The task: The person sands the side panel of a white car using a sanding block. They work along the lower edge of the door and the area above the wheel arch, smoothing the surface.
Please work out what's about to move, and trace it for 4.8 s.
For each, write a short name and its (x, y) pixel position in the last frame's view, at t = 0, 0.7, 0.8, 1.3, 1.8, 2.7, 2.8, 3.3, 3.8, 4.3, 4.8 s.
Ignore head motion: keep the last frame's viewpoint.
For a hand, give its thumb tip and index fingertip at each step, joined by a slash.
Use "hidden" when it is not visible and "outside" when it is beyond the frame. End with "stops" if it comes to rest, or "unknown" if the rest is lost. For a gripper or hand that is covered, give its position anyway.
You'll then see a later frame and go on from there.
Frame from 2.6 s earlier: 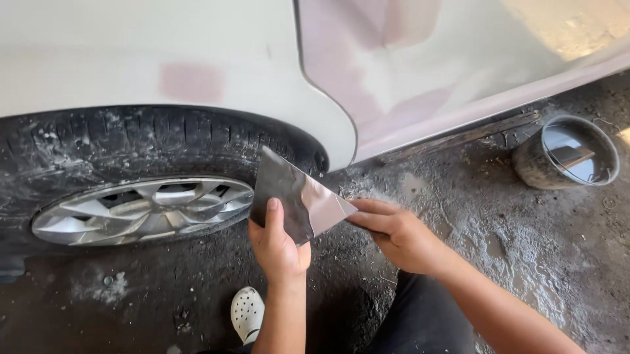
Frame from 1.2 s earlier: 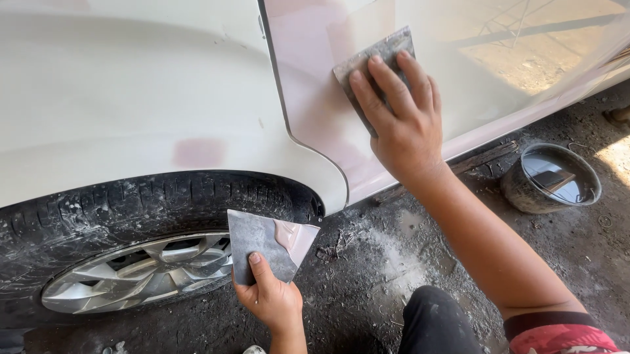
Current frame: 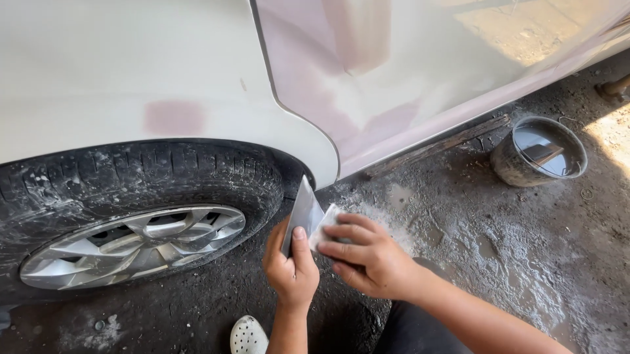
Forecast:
metal putty blade with a blob of pink filler: (303, 216) (291, 222) (292, 215) (294, 218) (295, 219) (304, 226) (314, 224) (297, 213) (287, 221) (258, 225) (254, 228)
small metal putty spreader: (333, 234) (369, 205) (351, 215) (374, 84) (372, 69) (360, 197) (340, 210) (330, 236) (349, 216) (360, 231) (356, 192)
left hand: (298, 229)/(300, 218) (272, 227)/(273, 213) (278, 227)/(278, 215) (278, 228)/(282, 218) (278, 228)/(284, 216) (291, 234)/(295, 220) (307, 235)/(310, 224) (286, 222)/(287, 212) (277, 227)/(280, 221) (242, 236)/(243, 227) (237, 234)/(237, 222)
right hand: (337, 267)/(322, 244) (370, 237)/(355, 207) (353, 250)/(339, 222) (375, 101)/(360, 97) (385, 87)/(371, 80) (365, 230)/(344, 198) (349, 239)/(329, 215) (343, 267)/(321, 246) (353, 241)/(342, 214) (379, 230)/(350, 217) (379, 185)/(359, 174)

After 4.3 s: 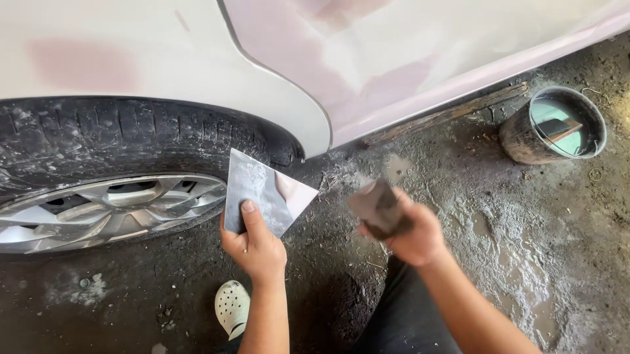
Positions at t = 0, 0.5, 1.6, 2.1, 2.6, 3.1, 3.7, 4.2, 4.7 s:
metal putty blade with a blob of pink filler: (264, 195) (260, 198) (262, 209) (262, 211) (264, 187) (268, 192) (276, 204) (268, 183) (294, 192)
small metal putty spreader: (377, 207) (375, 163) (368, 103) (350, 128) (313, 220) (365, 125) (365, 131) (316, 213) (309, 223)
left hand: (246, 206)/(247, 196) (241, 203)/(241, 189) (249, 191)/(262, 184) (247, 195)/(261, 185) (240, 180)/(249, 165) (248, 184)/(257, 173) (257, 193)/(269, 185) (245, 179)/(254, 166) (283, 198)/(291, 192)
right hand: (399, 207)/(366, 191) (403, 157)/(380, 142) (364, 121)/(375, 98) (351, 142)/(362, 119) (320, 237)/(308, 209) (370, 142)/(368, 121) (361, 145)/(364, 122) (316, 223)/(306, 197) (291, 252)/(296, 225)

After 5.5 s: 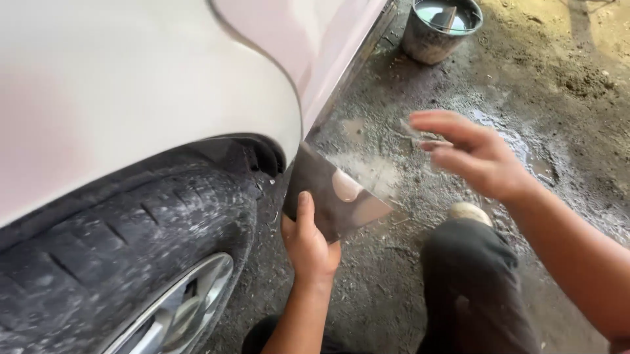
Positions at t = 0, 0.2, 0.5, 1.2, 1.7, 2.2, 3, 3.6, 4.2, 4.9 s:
metal putty blade with a blob of pink filler: (330, 197) (353, 188) (371, 145) (340, 116) (285, 195) (278, 214) (299, 177) (287, 197) (290, 176) (295, 171)
small metal putty spreader: (425, 136) (433, 116) (412, 130) (388, 100) (324, 74) (318, 51) (359, 145) (350, 132) (319, 26) (317, 12)
left hand: (302, 198)/(303, 179) (328, 185)/(332, 173) (350, 146)/(347, 133) (344, 131)/(338, 125) (282, 211)/(263, 202) (272, 229)/(254, 218) (283, 194)/(272, 179) (287, 212)/(268, 199) (289, 197)/(283, 187) (292, 189)/(289, 180)
right hand: (436, 153)/(414, 126) (464, 115)/(437, 90) (438, 146)/(414, 130) (399, 128)/(385, 107) (325, 112)/(315, 81) (306, 88)/(302, 56) (375, 162)/(353, 157) (366, 150)/(349, 152) (330, 50)/(313, 52) (328, 49)/(315, 42)

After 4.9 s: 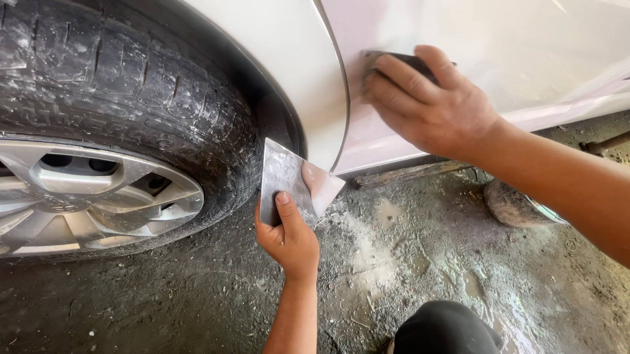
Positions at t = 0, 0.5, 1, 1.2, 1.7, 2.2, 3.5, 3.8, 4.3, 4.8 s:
metal putty blade with a blob of pink filler: (295, 185) (300, 184) (300, 183) (298, 184) (303, 183) (304, 184) (340, 203) (358, 200) (332, 205) (299, 212)
small metal putty spreader: (391, 71) (395, 53) (376, 38) (394, 34) (394, 22) (394, 8) (383, 206) (391, 193) (376, 222) (378, 205)
left hand: (281, 197)/(286, 190) (286, 194)/(290, 185) (286, 194)/(293, 187) (284, 193)/(289, 185) (287, 193)/(291, 183) (288, 193)/(293, 183) (318, 198)/(319, 180) (347, 209)/(348, 199) (325, 208)/(320, 199) (287, 215)/(287, 206)
right hand: (383, 104)/(375, 92) (388, 80)/(372, 71) (383, 64)/(351, 61) (386, 73)/(371, 61) (391, 52)/(364, 42) (396, 45)/(368, 38) (395, 242)/(371, 213) (394, 219)/(385, 190) (383, 253)/(367, 232) (374, 232)/(366, 203)

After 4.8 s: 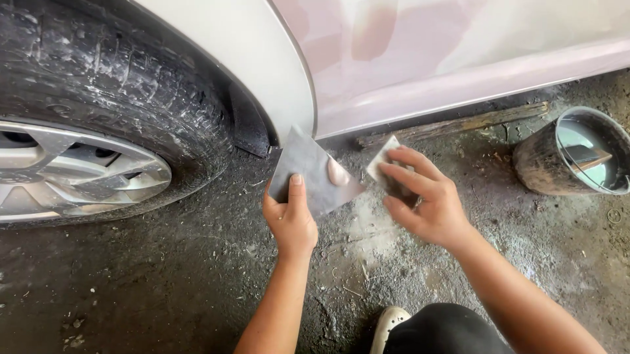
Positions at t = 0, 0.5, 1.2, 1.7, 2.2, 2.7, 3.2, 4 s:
metal putty blade with a blob of pink filler: (310, 177) (277, 181) (276, 188) (366, 232) (265, 253) (248, 246) (275, 253) (378, 256)
small metal putty spreader: (394, 171) (361, 211) (462, 64) (360, 168) (245, 183) (224, 175) (256, 178) (367, 199)
left hand: (297, 179)/(298, 170) (266, 192)/(263, 186) (263, 193)/(258, 185) (348, 217)/(355, 204) (245, 256)/(252, 230) (226, 252)/(231, 222) (255, 247)/(261, 223) (373, 240)/(379, 235)
right hand: (388, 200)/(381, 169) (371, 223)/(352, 206) (450, 87)/(459, 59) (398, 164)/(373, 147) (441, 73)/(474, 74) (414, 121)/(446, 99) (316, 203)/(307, 168) (401, 181)/(370, 180)

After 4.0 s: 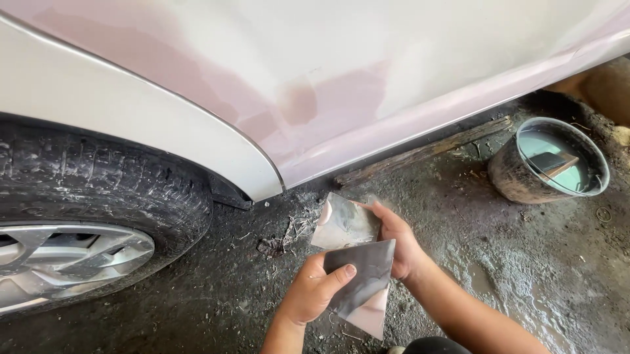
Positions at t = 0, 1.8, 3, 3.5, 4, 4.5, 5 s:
metal putty blade with a blob of pink filler: (361, 283) (308, 274) (286, 279) (285, 282) (307, 268) (362, 261) (358, 260)
small metal putty spreader: (346, 225) (289, 217) (261, 224) (260, 227) (285, 211) (381, 198) (372, 210)
left hand: (353, 268)/(361, 262) (286, 267)/(296, 254) (264, 274)/(275, 258) (263, 275)/(273, 262) (288, 262)/(298, 249) (346, 245)/(356, 237) (342, 245)/(352, 226)

